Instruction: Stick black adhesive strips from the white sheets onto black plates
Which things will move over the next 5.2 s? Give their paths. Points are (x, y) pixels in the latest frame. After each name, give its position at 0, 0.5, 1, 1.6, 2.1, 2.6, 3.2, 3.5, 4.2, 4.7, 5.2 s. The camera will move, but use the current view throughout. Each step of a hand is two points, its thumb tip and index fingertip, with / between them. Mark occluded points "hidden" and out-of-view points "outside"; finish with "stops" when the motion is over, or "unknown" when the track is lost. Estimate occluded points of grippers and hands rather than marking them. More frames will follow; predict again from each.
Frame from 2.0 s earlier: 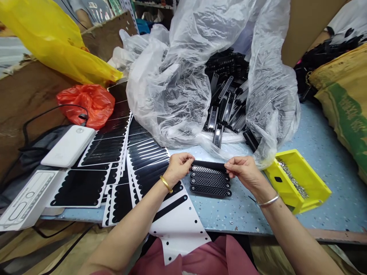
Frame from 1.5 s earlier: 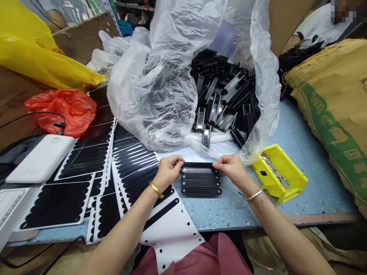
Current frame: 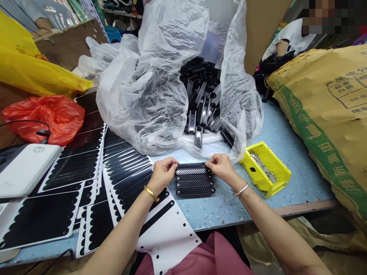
black adhesive strip: hidden hidden hidden hidden (150, 218) (150, 218) (150, 218) (153, 226) (205, 195) (200, 189) (200, 185)
white backing sheet with black strips: (146, 202) (146, 202) (146, 202) (146, 202) (146, 202) (149, 211) (151, 209) (151, 210) (145, 206) (146, 203) (146, 203)
left hand: (178, 165)/(179, 166) (179, 165)/(180, 166) (177, 164)/(180, 161) (191, 162)/(183, 160) (129, 217)/(130, 229) (143, 261)/(146, 252) (132, 240)/(137, 243) (136, 238)/(137, 250) (125, 240)/(119, 258) (182, 183)/(181, 190) (186, 187)/(185, 194)
right hand: (206, 163)/(209, 167) (205, 163)/(215, 164) (208, 160)/(208, 166) (207, 163)/(206, 167) (215, 163)/(211, 165) (153, 227)/(149, 228) (145, 240)/(149, 230) (134, 243)/(143, 235) (228, 205)/(224, 196) (225, 193)/(225, 194) (215, 183)/(217, 185)

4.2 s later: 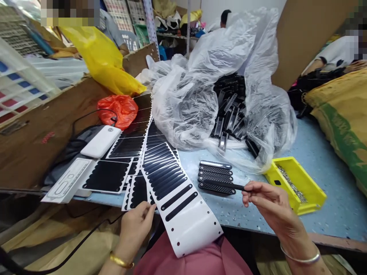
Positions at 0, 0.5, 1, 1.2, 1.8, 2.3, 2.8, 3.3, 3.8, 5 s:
black adhesive strip: (228, 185) (223, 180) (223, 179) (222, 173) (217, 168) stops
left hand: (158, 205)/(152, 216) (209, 171)/(206, 178) (211, 176)/(209, 182) (210, 172)/(209, 178) (197, 165)/(200, 166) (199, 168)/(203, 167) (199, 168)/(203, 167) (200, 164)/(202, 168) (200, 165)/(202, 167) (201, 168)/(204, 167)
right hand: (250, 195)/(247, 189) (248, 186)/(247, 188) (237, 180)/(238, 183) (239, 175)/(240, 178) (234, 169)/(236, 173) (230, 170)/(233, 173) stops

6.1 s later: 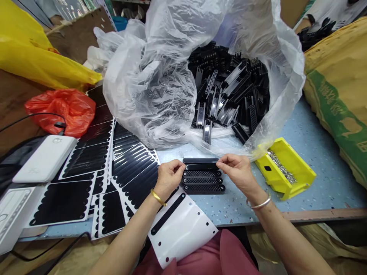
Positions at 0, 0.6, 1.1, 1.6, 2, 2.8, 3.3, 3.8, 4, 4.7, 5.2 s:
black adhesive strip: (202, 167) (201, 168) (203, 167) (208, 165) (217, 161) (201, 164) stops
left hand: (185, 165)/(185, 171) (187, 171)/(189, 165) (190, 170)/(191, 163) (189, 168)/(193, 164) (186, 167)/(188, 165) stops
right hand: (216, 163)/(218, 167) (215, 166)/(218, 170) (215, 165)/(219, 168) (229, 164)/(232, 166) (235, 165)/(238, 167) (217, 163)/(220, 165) (214, 163)/(217, 165) stops

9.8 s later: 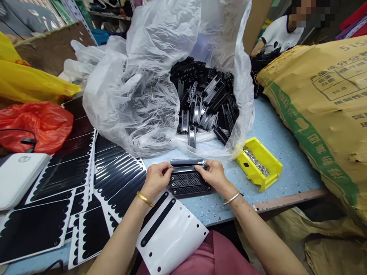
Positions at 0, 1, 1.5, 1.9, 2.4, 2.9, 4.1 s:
black adhesive strip: hidden hidden (137, 225) (137, 225) (137, 225) (152, 236) (176, 216)
white backing sheet with black strips: (139, 200) (139, 200) (139, 200) (151, 214) (157, 218) (155, 221) (44, 182)
left hand: (172, 168)/(174, 172) (164, 178)/(170, 167) (138, 252)/(139, 261) (148, 265)/(150, 269) (140, 251)/(147, 253) (142, 249)/(143, 262) outside
right hand: (196, 165)/(205, 174) (202, 163)/(204, 174) (191, 204)/(188, 206) (157, 234)/(153, 229) (166, 246)/(162, 244) (141, 249)/(149, 229) (203, 210)/(202, 192)

